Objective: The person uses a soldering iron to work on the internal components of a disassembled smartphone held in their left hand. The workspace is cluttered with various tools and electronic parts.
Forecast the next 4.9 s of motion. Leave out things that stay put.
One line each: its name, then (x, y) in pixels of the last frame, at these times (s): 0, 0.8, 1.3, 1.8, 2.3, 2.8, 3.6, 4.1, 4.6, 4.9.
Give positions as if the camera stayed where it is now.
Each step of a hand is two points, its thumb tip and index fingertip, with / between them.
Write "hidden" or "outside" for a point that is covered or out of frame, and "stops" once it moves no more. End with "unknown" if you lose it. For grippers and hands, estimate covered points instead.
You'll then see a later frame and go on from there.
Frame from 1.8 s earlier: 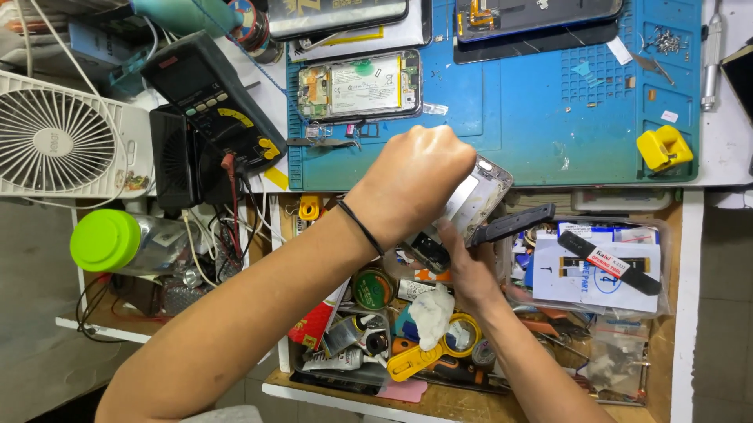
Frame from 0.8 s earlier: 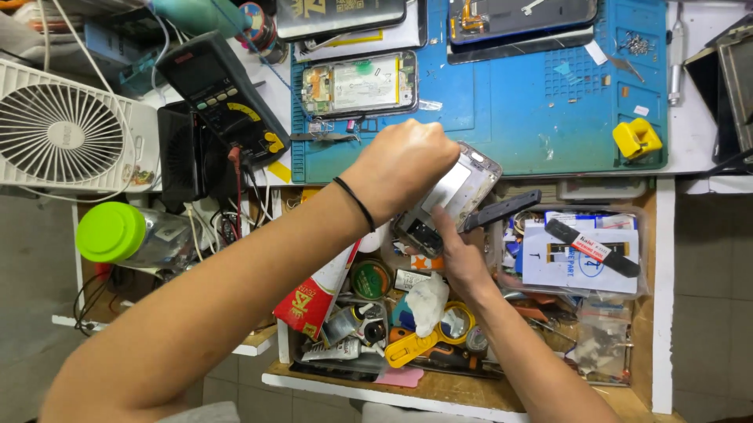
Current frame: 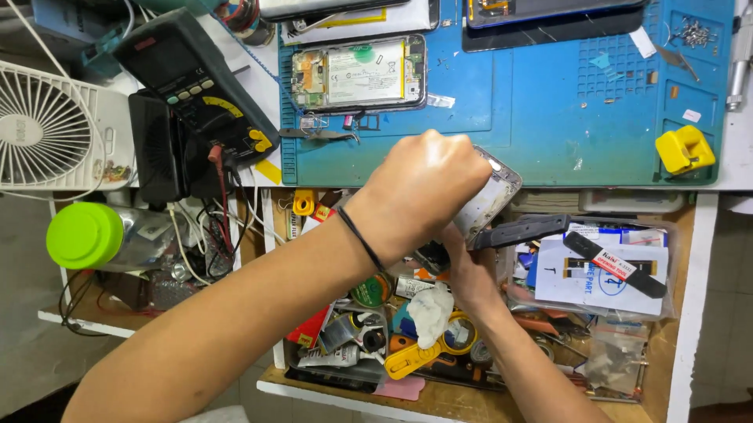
silver smartphone frame: (474, 208) (454, 204) (472, 206) (458, 206) (473, 215) (470, 216) (461, 213) (452, 227) stops
black-handled knife: (519, 230) (514, 212) (516, 226) (513, 225) (513, 228) (518, 234) (527, 236) (530, 264) (541, 264) (546, 261)
small black precision screwdriver: hidden hidden hidden hidden hidden hidden hidden (414, 168) (419, 184) (421, 185)
left hand: (442, 173)/(453, 190) (412, 162)/(426, 169) (442, 180)/(451, 199) (434, 160)/(443, 165) (443, 185)/(456, 199) (450, 169)/(452, 188) (397, 170)/(397, 180) (413, 193)/(421, 164) (413, 206)/(430, 207) (414, 206)/(433, 207)
right hand: (419, 203)/(440, 242) (428, 237)/(463, 237) (435, 231)/(465, 244) (425, 203)/(432, 234) (425, 222)/(442, 242) (436, 234)/(453, 237) (444, 226)/(435, 220) (436, 244)/(422, 218) (439, 249)/(429, 217) (443, 250)/(429, 222)

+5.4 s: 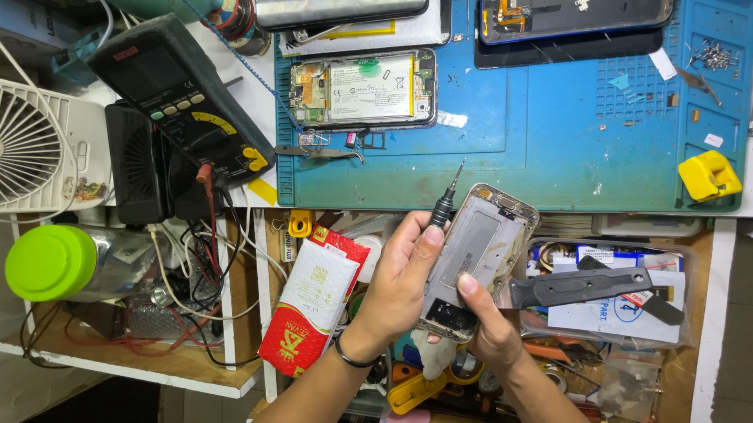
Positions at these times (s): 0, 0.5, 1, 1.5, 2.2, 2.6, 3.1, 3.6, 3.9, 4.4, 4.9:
silver smartphone frame: (476, 261) (478, 258) (490, 259) (487, 255) (495, 234) stops
black-handled knife: (575, 287) (577, 291) (582, 313) (576, 294) (556, 281) (554, 281) (561, 271) (566, 271) stops
small black precision screwdriver: (442, 209) (445, 207) (443, 229) (429, 228) (427, 249) (425, 249) (423, 250) (420, 250) (422, 248) (412, 253) (416, 248)
left hand: (438, 231)/(453, 232) (439, 226)/(455, 232) (443, 259)/(444, 237) (423, 252)/(425, 228) (436, 260)/(441, 238) (436, 263)/(440, 239) (435, 266)/(433, 243) (440, 264)/(440, 242) (437, 258)/(437, 238) (434, 264)/(436, 243) (419, 266)/(424, 250)
right hand: (462, 279)/(440, 243) (462, 278)/(435, 254) (467, 283)/(460, 234) (467, 271)/(429, 283) (479, 250)/(469, 215) (475, 250)/(479, 212) (478, 247)/(475, 213) (479, 247)/(469, 217) (475, 246)/(462, 221) (474, 248)/(460, 220) (472, 250)/(459, 228)

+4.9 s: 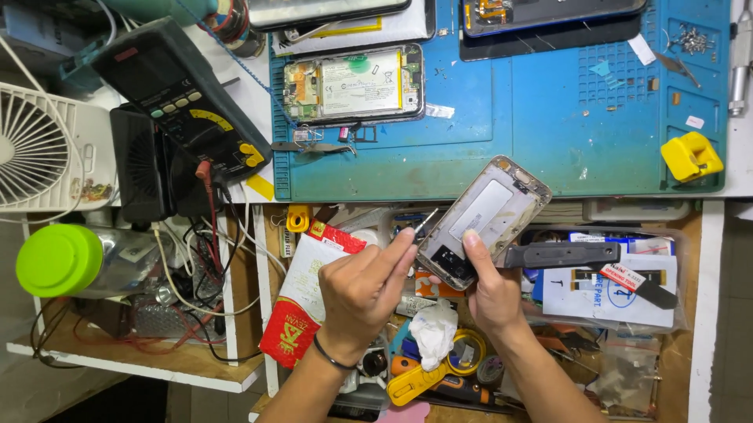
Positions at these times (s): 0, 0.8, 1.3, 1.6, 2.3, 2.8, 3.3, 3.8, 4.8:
black-handled knife: (560, 254) (551, 257) (545, 253) (541, 245) (533, 234) (537, 237) (523, 239) (531, 243) (541, 240)
small black precision screwdriver: (408, 235) (416, 218) hidden hidden hidden hidden hidden hidden hidden
left hand: (411, 253)/(416, 237) (428, 238)/(430, 234) (422, 220)/(432, 226) (423, 217)/(427, 222) (402, 219)/(420, 222) (405, 225)/(428, 229) (419, 213)/(436, 220) (424, 191)/(440, 190) (418, 224)/(427, 228)
right hand: (464, 238)/(452, 218) (462, 234)/(453, 215) (463, 234)/(467, 210) (449, 232)/(457, 209) (461, 228)/(441, 236) (459, 226)/(437, 240) (455, 242)/(453, 240) (455, 234)/(462, 255) (463, 225)/(453, 252)

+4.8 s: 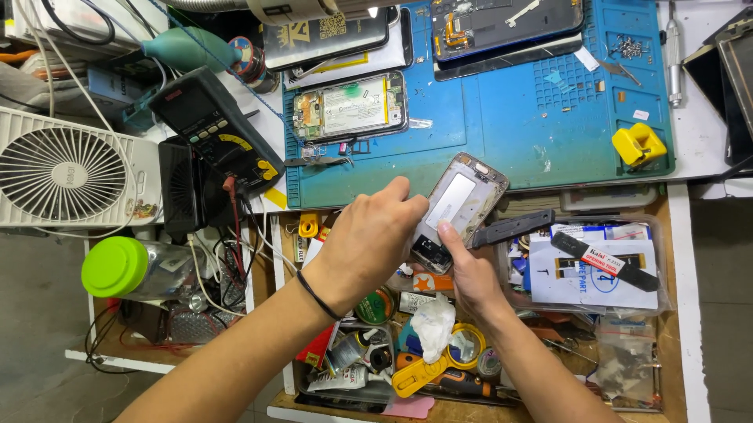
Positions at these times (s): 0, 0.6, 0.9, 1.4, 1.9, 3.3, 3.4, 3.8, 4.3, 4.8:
black-handled knife: (511, 228) (503, 232) (506, 232) (505, 242) (507, 242) (499, 238) (500, 240) (496, 240) (500, 244) (491, 248)
left hand: (401, 218)/(408, 221) (407, 205)/(422, 205) (404, 217)/(419, 219) (406, 221)/(421, 220) (401, 216)/(420, 213) (392, 220)/(399, 228) (393, 222)/(402, 228) (404, 213)/(409, 216) (398, 217)/(412, 220) (413, 220)/(417, 222)
right hand: (438, 216)/(439, 246) (435, 219)/(443, 246) (440, 239)/(446, 238) (444, 226)/(436, 214) (441, 225)/(435, 212) (430, 233)/(447, 227) (422, 221)/(436, 217) (431, 233)/(442, 241) (425, 209)/(432, 241) (432, 222)/(438, 223)

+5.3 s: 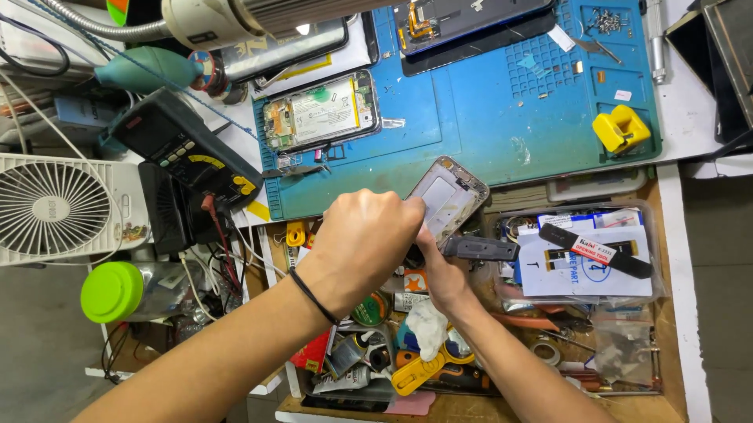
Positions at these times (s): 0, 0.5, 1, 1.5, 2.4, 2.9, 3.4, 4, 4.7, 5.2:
silver smartphone frame: (441, 204) (439, 203) (434, 206) (427, 198) (428, 199) (428, 201) (432, 199) (434, 200) (445, 203) (436, 196)
black-handled knife: (480, 248) (472, 246) (465, 245) (459, 233) (458, 232) (459, 235) (465, 235) (468, 232) (480, 236) (473, 222)
left hand: (391, 216)/(400, 219) (385, 217)/(398, 211) (404, 224)/(394, 206) (387, 208)/(384, 213) (384, 201)/(380, 211) (390, 195)/(376, 197) (383, 207)/(383, 196) (386, 195)/(386, 187) (399, 197)/(407, 190) (381, 183)/(391, 186)
right hand: (413, 209)/(414, 206) (400, 198)/(415, 216) (410, 204)/(414, 206) (395, 210)/(411, 207) (396, 216)/(410, 211) (395, 220)/(412, 219) (401, 221)/(417, 223) (400, 216)/(415, 209) (409, 207)/(430, 210) (417, 229)/(430, 231)

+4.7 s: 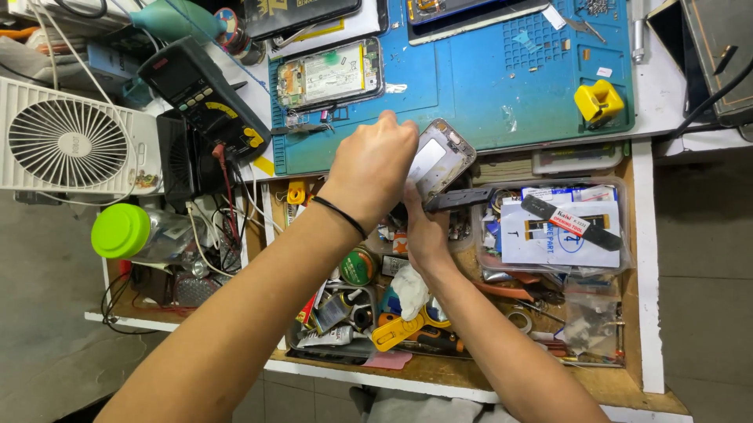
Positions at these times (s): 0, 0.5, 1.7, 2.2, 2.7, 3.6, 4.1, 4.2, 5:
black-handled knife: (459, 199) (458, 194) (469, 177) (471, 179) (474, 179) (469, 173) (466, 174) (467, 170) (474, 175)
left hand: (390, 158)/(398, 151) (375, 145)/(384, 149) (389, 125)/(398, 131) (391, 120)/(396, 133) (394, 128)/(403, 143) (395, 129)/(403, 134) (385, 134)/(393, 132) (384, 137)/(388, 134) (357, 170)/(376, 153)
right hand: (395, 160)/(418, 177) (404, 193)/(419, 203) (395, 177)/(422, 190) (391, 185)/(393, 178) (390, 191)/(395, 184) (395, 183)/(407, 172) (400, 183)/(406, 174) (401, 193)/(407, 184) (403, 194)/(414, 183)

